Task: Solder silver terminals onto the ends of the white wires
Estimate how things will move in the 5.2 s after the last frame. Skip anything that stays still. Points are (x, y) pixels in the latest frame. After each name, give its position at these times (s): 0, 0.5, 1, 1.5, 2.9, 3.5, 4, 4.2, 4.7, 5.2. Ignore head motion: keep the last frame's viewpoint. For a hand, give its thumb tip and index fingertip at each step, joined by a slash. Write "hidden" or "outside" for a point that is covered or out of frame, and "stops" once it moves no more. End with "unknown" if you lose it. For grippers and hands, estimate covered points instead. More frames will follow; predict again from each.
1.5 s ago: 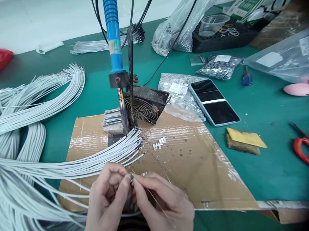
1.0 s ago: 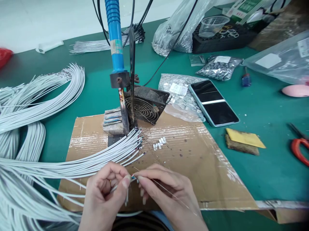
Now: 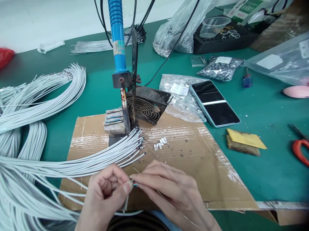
white wire: (117, 189) (116, 189) (119, 186) (120, 188) (121, 185) (121, 180) (119, 164) (119, 159) (115, 153) (114, 149)
thin solder wire: (163, 196) (199, 183) (170, 189) (161, 201) (175, 188) (179, 193) (168, 174) (161, 169) (158, 163) (159, 159)
small silver terminal: hidden (163, 166) (139, 182) (137, 181) (141, 177) (144, 171) (138, 153) (136, 148) (133, 142) (132, 139)
left hand: (137, 178)/(127, 188) (138, 180)/(127, 187) (138, 175)/(132, 183) (142, 174)/(132, 182) (137, 177)/(135, 183) (137, 172)/(134, 179) (133, 157)/(129, 161) (132, 152)/(129, 156) (129, 144)/(127, 149) (127, 142)/(124, 145)
right hand: (140, 181)/(128, 179) (165, 163)/(158, 162) (137, 176)/(131, 176) (140, 182)/(133, 178) (141, 171)/(139, 173) (154, 163)/(141, 160) (153, 155)/(154, 167) (148, 153)/(151, 165) (143, 149)/(146, 159) (142, 147)/(145, 155)

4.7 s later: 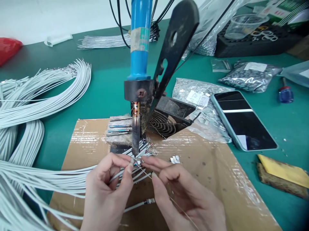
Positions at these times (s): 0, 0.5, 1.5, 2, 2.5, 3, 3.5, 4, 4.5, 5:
white wire: (116, 176) (115, 170) stops
thin solder wire: (173, 200) (174, 196) (175, 196) (174, 195) (174, 195) stops
left hand: (133, 164)/(130, 171) (131, 161)/(128, 166) (126, 157)/(128, 163) (127, 158)/(128, 163) (127, 157)/(129, 162) (126, 157)/(128, 163) (130, 161)/(129, 165) (132, 162)/(129, 166) (132, 160)/(129, 165) (131, 159)/(130, 164)
right hand: (152, 174)/(156, 190) (151, 171)/(155, 185) (152, 165)/(156, 186) (152, 166)/(156, 185) (150, 167)/(154, 185) (149, 166)/(154, 186) (148, 166)/(153, 184) stops

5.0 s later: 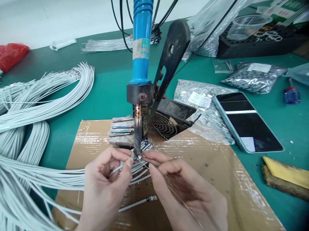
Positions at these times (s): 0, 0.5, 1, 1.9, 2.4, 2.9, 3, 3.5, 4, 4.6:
white wire: (116, 169) (116, 169) (116, 169) (116, 170) (117, 170) (116, 171) (116, 171) (118, 176) (121, 212) (118, 228)
thin solder wire: (174, 193) (173, 193) (174, 194) (174, 193) (173, 194) (172, 194) (172, 195) (182, 202) outside outside
small silver terminal: (140, 157) (140, 157) (139, 157) (140, 158) (140, 158) (140, 158) (140, 159) (143, 164) (146, 196) (146, 206)
left hand: (134, 160)/(133, 164) (131, 158)/(132, 163) (131, 160)/(131, 164) (133, 160)/(131, 164) (135, 162)/(132, 166) (132, 161)/(130, 166) (132, 160)/(131, 167) (134, 168)/(133, 172) (141, 202)/(137, 208) (141, 218)/(137, 218)
right hand: (149, 165)/(153, 181) (148, 166)/(152, 180) (150, 166)/(153, 180) (148, 166)/(152, 179) (148, 165)/(150, 178) (147, 167)/(150, 177) (148, 166)/(150, 177) (158, 165)/(159, 172) (152, 186)/(155, 207) (152, 194)/(154, 213)

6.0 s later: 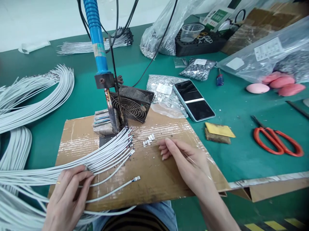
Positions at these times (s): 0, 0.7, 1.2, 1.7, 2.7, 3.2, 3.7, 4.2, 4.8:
white wire: hidden (114, 184) (110, 180) (111, 183) (109, 186) (109, 184) (107, 185) (111, 183) (109, 182)
thin solder wire: (191, 159) (187, 158) (164, 182) (160, 188) (164, 188) (148, 187) (159, 188) (157, 187) (164, 172)
left hand: (89, 178)/(92, 175) (130, 170)/(129, 177) (126, 166)/(127, 178) (128, 170)/(122, 183) (129, 176)/(118, 190) (123, 167)/(119, 179) (128, 172)/(121, 178) (124, 172)/(124, 178) (127, 170)/(121, 175)
right hand: (165, 138)/(157, 144) (159, 140)/(160, 142) (132, 167)/(128, 168) (127, 173)/(121, 171) (127, 177)/(126, 184) (125, 171)/(121, 180) (133, 173)/(122, 177) (131, 172)/(124, 175) (132, 159)/(132, 163)

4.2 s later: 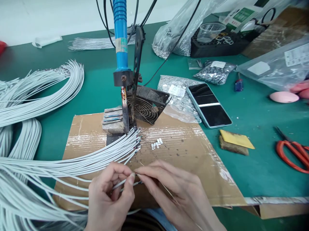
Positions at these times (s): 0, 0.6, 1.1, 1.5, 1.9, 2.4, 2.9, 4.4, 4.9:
white wire: (119, 184) (117, 183) (119, 182) (119, 180) (119, 176) (118, 164) (116, 157) (112, 145) (111, 146)
thin solder wire: (170, 194) (178, 179) (176, 185) (176, 184) (174, 187) (164, 176) (156, 167) (155, 155) (156, 155)
small silver terminal: hidden (144, 168) (138, 173) (138, 172) (141, 167) (136, 153) (133, 146) (129, 136) (129, 136)
left hand: (132, 174)/(132, 179) (136, 172)/(130, 177) (137, 174)/(132, 179) (137, 173)/(132, 178) (136, 169)/(133, 174) (132, 157)/(129, 161) (126, 148)/(126, 154) (125, 136)/(124, 140) (125, 137)/(123, 140)
right hand: (141, 174)/(133, 177) (143, 162)/(142, 165) (139, 169)/(134, 164) (138, 168)/(134, 164) (149, 160)/(136, 156) (153, 159)/(155, 169) (145, 152)/(147, 163) (140, 140)/(142, 151) (140, 140)/(143, 152)

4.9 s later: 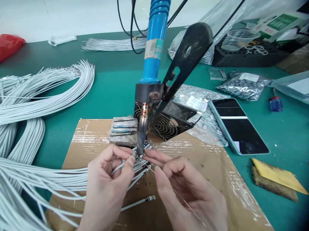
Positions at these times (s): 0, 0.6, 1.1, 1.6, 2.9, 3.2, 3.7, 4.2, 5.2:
right hand: (155, 166)/(159, 184) (154, 164)/(157, 181) (154, 164)/(159, 181) (153, 164)/(157, 182) (152, 164)/(158, 181) (151, 164)/(157, 181) (151, 164)/(156, 181) (151, 163)/(156, 179) (148, 166)/(153, 178)

